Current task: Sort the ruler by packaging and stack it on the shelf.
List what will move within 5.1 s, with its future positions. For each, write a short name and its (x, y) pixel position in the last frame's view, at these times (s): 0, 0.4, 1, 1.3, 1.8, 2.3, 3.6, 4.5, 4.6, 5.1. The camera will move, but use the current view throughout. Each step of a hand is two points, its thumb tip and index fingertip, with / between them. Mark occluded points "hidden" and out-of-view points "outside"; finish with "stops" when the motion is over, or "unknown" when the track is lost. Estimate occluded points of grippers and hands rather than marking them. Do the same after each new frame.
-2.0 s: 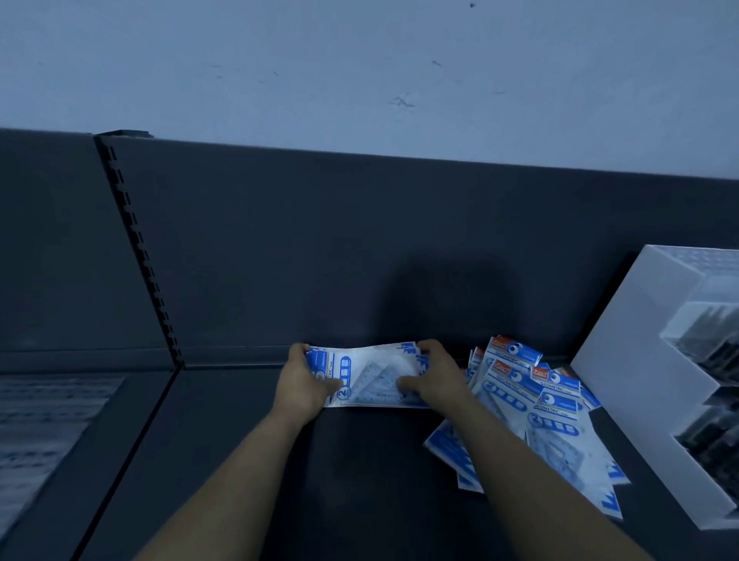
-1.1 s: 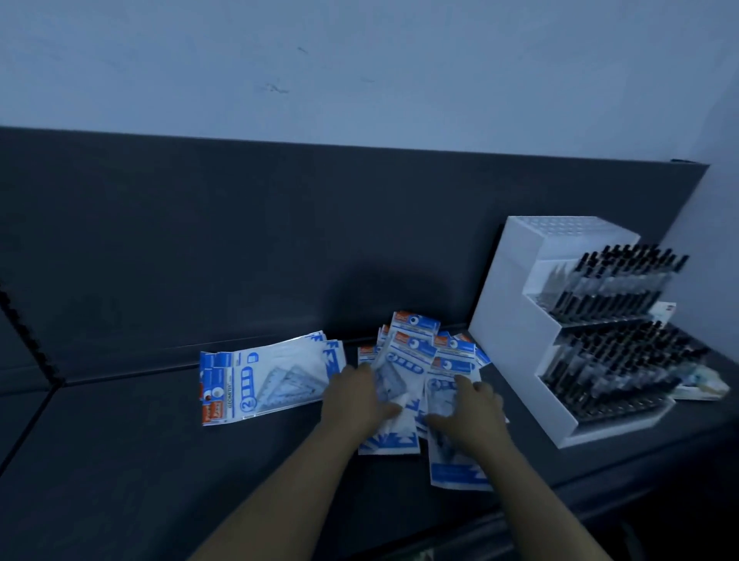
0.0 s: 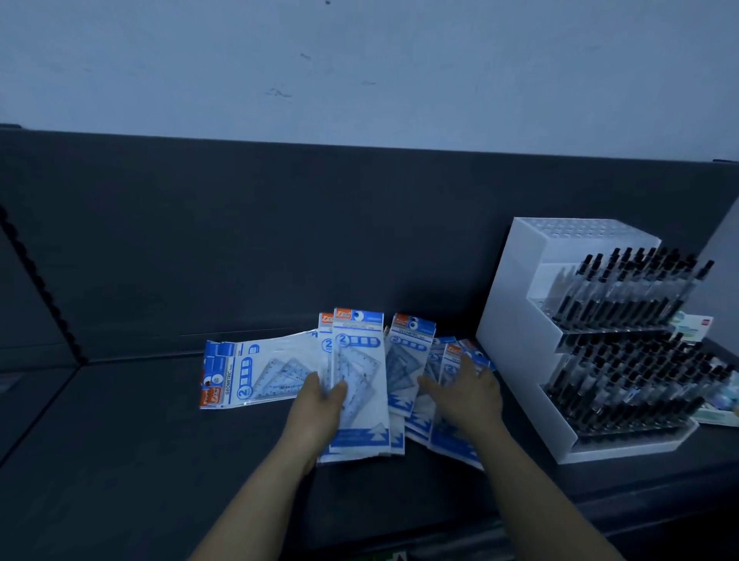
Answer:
stack of small blue-and-white set-square packs: (261, 371) (261, 371) (261, 371) (261, 371) (261, 371) (261, 371) (269, 374) (312, 360) (323, 373) (345, 360)
bunch of blue-and-white set-square packs: (364, 385) (408, 388) (400, 418) (369, 443) (200, 468) (128, 450) (78, 472) stops
left hand: (343, 376)/(343, 382) (391, 371)/(392, 373) (377, 409)/(375, 398) (326, 430)/(335, 414) (116, 458)/(130, 438) (23, 448)/(32, 439) (251, 367)/(218, 357) (277, 378)/(268, 347) (288, 387)/(274, 354) (315, 381)/(298, 343)
right hand: (420, 374)/(468, 351) (431, 375)/(439, 356) (431, 409)/(443, 410) (407, 443)/(430, 433) (216, 462)/(260, 436) (115, 464)/(157, 424) (297, 371)/(283, 352) (332, 379)/(356, 306) (341, 388)/(374, 312) (375, 374)/(396, 316)

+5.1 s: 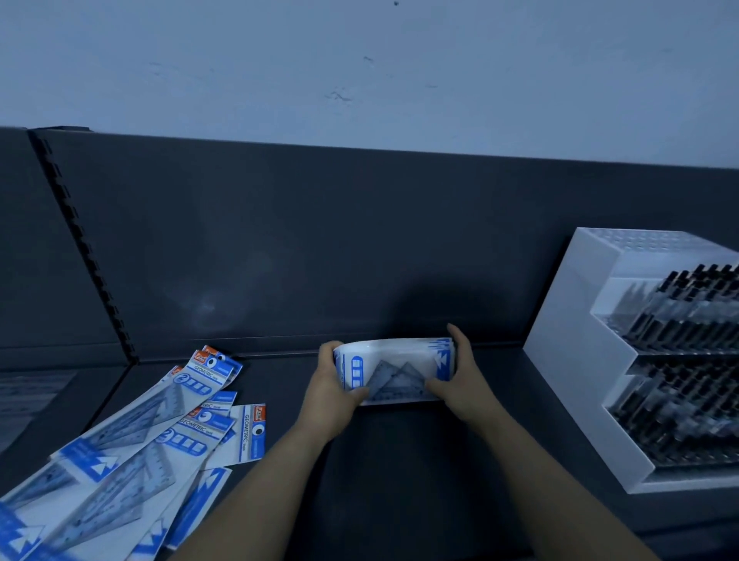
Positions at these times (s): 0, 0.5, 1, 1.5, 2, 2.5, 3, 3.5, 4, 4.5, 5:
stack of small blue-and-white set-square packs: (393, 370) (395, 371) (389, 374) (399, 393) stops
bunch of blue-and-white set-square packs: (127, 468) (127, 468) (127, 468) (127, 468) (190, 468) (182, 454) (142, 389) (147, 408) (154, 444) (182, 446) (147, 436)
left hand: (366, 391)/(349, 352) (378, 379)/(330, 323) (394, 395)/(372, 356) (303, 388)/(295, 371) (163, 423)/(134, 413) (92, 399)/(84, 395) (58, 389)/(73, 392) (53, 427)/(61, 417) (60, 467)/(70, 458) (96, 475)/(108, 451) (44, 459)/(48, 453)
right hand: (426, 386)/(446, 327) (420, 357)/(430, 326) (403, 390)/(400, 352) (364, 395)/(373, 356) (203, 411)/(225, 390) (162, 424)/(192, 403) (148, 392)/(155, 405) (153, 443)/(191, 448) (188, 495)/(212, 486) (147, 443)/(145, 469) (197, 469)/(199, 469)

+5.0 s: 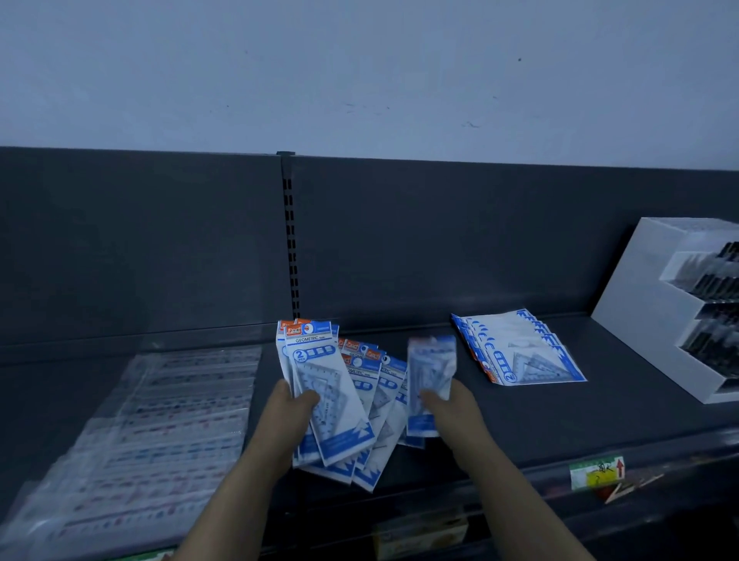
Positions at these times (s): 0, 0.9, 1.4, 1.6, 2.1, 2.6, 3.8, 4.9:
bunch of blue-and-white set-square packs: (326, 393) (330, 404) (319, 402) (325, 398) (313, 399) (321, 398) (338, 416) (326, 413)
left hand: (312, 393)/(314, 389) (315, 406)/(318, 393) (300, 404)/(301, 388) (303, 399)/(306, 388) (301, 388)/(298, 378) (318, 386)/(307, 380) (333, 399)/(318, 393) (322, 400)/(311, 394)
right hand: (418, 396)/(417, 396) (388, 408)/(392, 404) (397, 373)/(388, 372) (368, 365)/(363, 373) (392, 345)/(385, 355) (367, 370)/(377, 378) (386, 410)/(401, 408) (390, 396)/(404, 395)

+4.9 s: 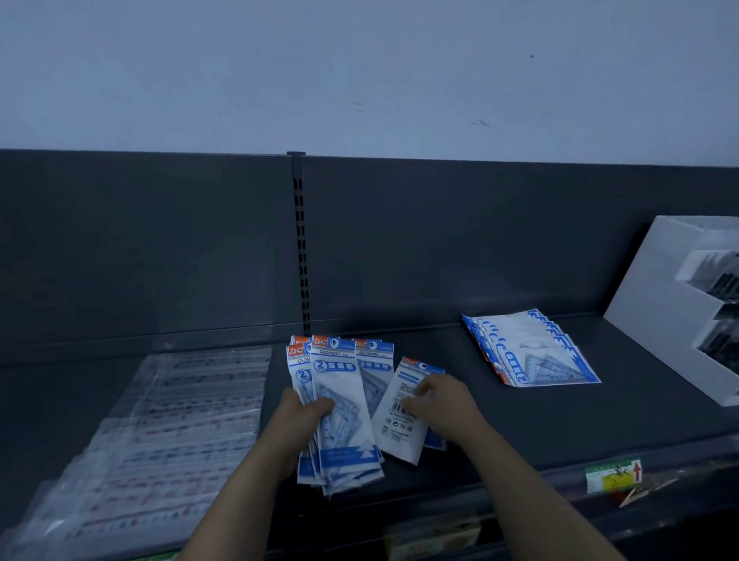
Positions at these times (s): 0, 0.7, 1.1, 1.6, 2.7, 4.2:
bunch of blue-and-white set-square packs: (337, 414) (334, 413) (338, 417) (339, 420) (358, 400) (289, 411)
single small set-square pack with printed white back: (404, 413) (430, 389) (431, 390) (427, 392) hidden hidden
left hand: (333, 401)/(322, 395) (329, 397)/(321, 393) (331, 405)/(327, 399) (330, 407)/(323, 403) (349, 386)/(337, 379) (285, 408)/(272, 392)
right hand: (402, 397)/(416, 396) (402, 407)/(421, 389) (402, 403)/(439, 391) (411, 391)/(439, 381) (371, 370)/(360, 383) (368, 382)/(374, 380)

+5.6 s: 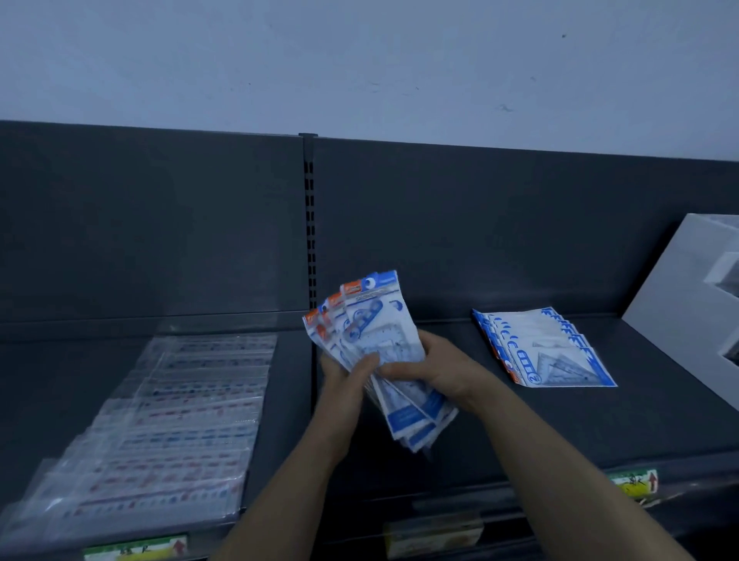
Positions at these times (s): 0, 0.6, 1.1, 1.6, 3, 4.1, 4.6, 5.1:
bunch of blue-and-white set-square packs: (381, 359) (400, 390) (434, 380) (568, 364) (592, 403) (595, 414) (586, 419) (582, 417)
left hand: (371, 354)/(352, 335) (372, 407)/(360, 366) (403, 390)/(398, 370) (539, 375)/(530, 349) (558, 390)/(512, 352) (547, 388)/(538, 365) (532, 368)/(527, 346) (570, 381)/(542, 352)
right hand: (379, 377)/(379, 350) (430, 406)/(438, 364) (460, 375)/(477, 349) (595, 359)/(599, 337) (629, 374)/(625, 340) (623, 379)/(615, 383) (602, 353)/(586, 346) (580, 382)/(574, 351)

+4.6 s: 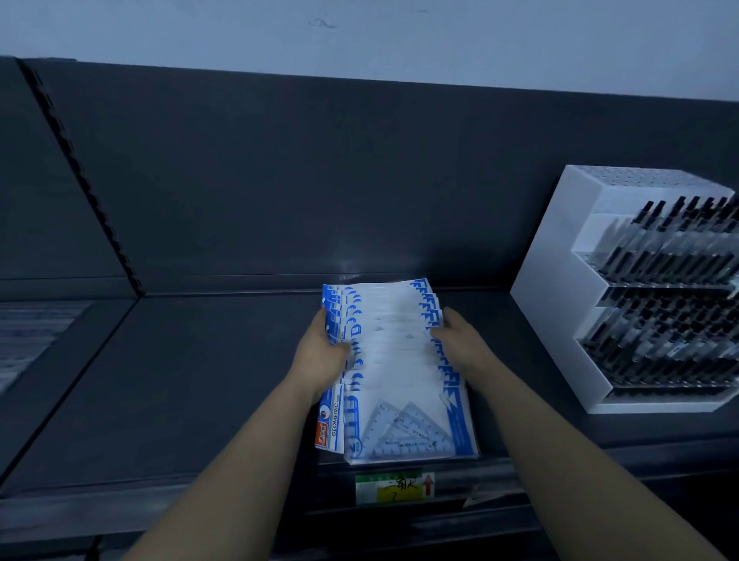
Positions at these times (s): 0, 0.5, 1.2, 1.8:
bunch of blue-and-white set-square packs: (398, 407) (391, 406) (380, 409) (381, 417)
left hand: (344, 349)/(347, 323) (374, 365)/(364, 330) (338, 402)/(331, 360) (262, 349)/(266, 325)
right hand: (435, 333)/(428, 324) (399, 366)/(416, 330) (397, 422)/(413, 350) (326, 363)/(342, 323)

